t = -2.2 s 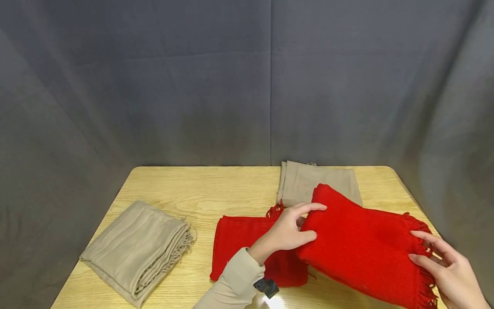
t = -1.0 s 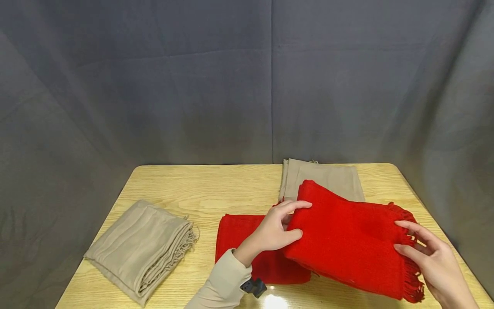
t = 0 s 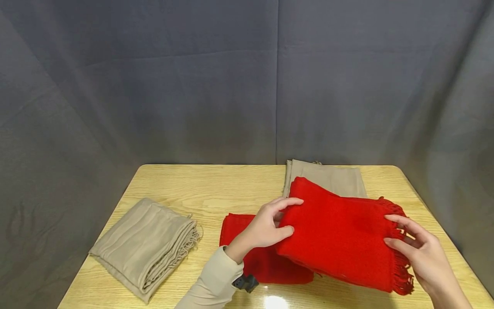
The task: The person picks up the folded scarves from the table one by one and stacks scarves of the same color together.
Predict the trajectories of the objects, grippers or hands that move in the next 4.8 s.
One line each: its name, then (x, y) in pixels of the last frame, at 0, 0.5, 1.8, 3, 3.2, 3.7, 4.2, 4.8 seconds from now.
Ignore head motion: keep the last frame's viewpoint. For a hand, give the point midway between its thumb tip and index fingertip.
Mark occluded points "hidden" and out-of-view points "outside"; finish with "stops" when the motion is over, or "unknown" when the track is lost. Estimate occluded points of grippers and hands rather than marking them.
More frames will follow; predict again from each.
red fringed scarf: (342, 235) (335, 233) (313, 228) (296, 226) (293, 226) (285, 225) (279, 226) (274, 231)
left hand: (296, 211) (290, 209) (272, 207) (256, 209) (253, 210) (246, 210) (241, 212) (237, 216)
right hand: (376, 223) (368, 220) (346, 212) (328, 211) (325, 210) (316, 209) (310, 210) (305, 214)

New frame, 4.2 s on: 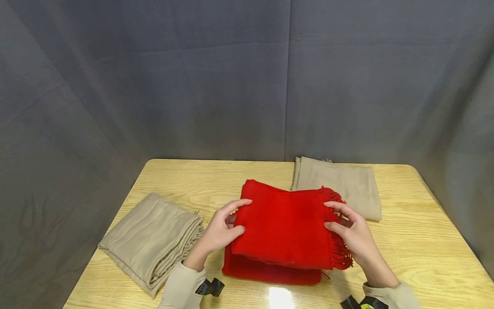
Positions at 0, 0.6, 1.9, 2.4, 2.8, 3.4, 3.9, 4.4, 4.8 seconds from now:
red fringed scarf: (287, 226) (282, 231) (274, 242) stops
red fringed scarf: (272, 273) (272, 273) (272, 273) (272, 273) (272, 273) (272, 273) (272, 273) (272, 273) (272, 285)
left hand: (248, 210) (244, 215) (238, 226) (237, 230) (236, 231) (228, 225) (234, 228) (237, 228) (239, 229)
right hand: (320, 210) (314, 214) (302, 223) (302, 226) (304, 229) (311, 229) (312, 231) (303, 232) (298, 229)

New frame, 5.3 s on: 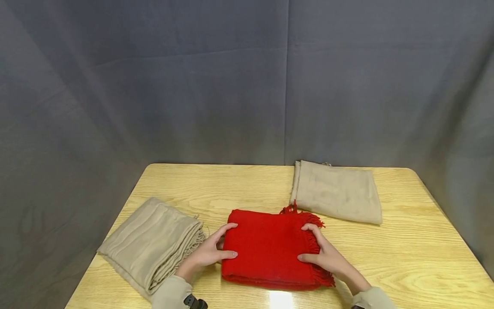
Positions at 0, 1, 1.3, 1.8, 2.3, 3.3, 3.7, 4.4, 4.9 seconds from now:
red fringed scarf: (274, 247) (274, 247) (273, 245) (268, 242) (264, 235) (261, 226) (260, 222) (260, 213) (259, 207)
red fringed scarf: (270, 285) (271, 285) (270, 285) (267, 281) (263, 274) (260, 262) (260, 259) (259, 249) (259, 241)
left hand: (240, 234) (243, 233) (241, 232) (237, 230) (233, 223) (230, 214) (230, 210) (231, 202) (231, 196)
right hand: (296, 238) (295, 236) (294, 236) (290, 233) (288, 227) (284, 216) (283, 213) (282, 205) (281, 199)

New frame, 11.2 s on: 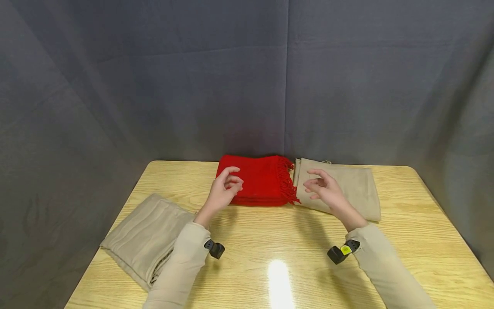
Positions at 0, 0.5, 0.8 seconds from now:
left hand: (243, 176) (258, 176) unknown
right hand: (305, 176) (316, 178) unknown

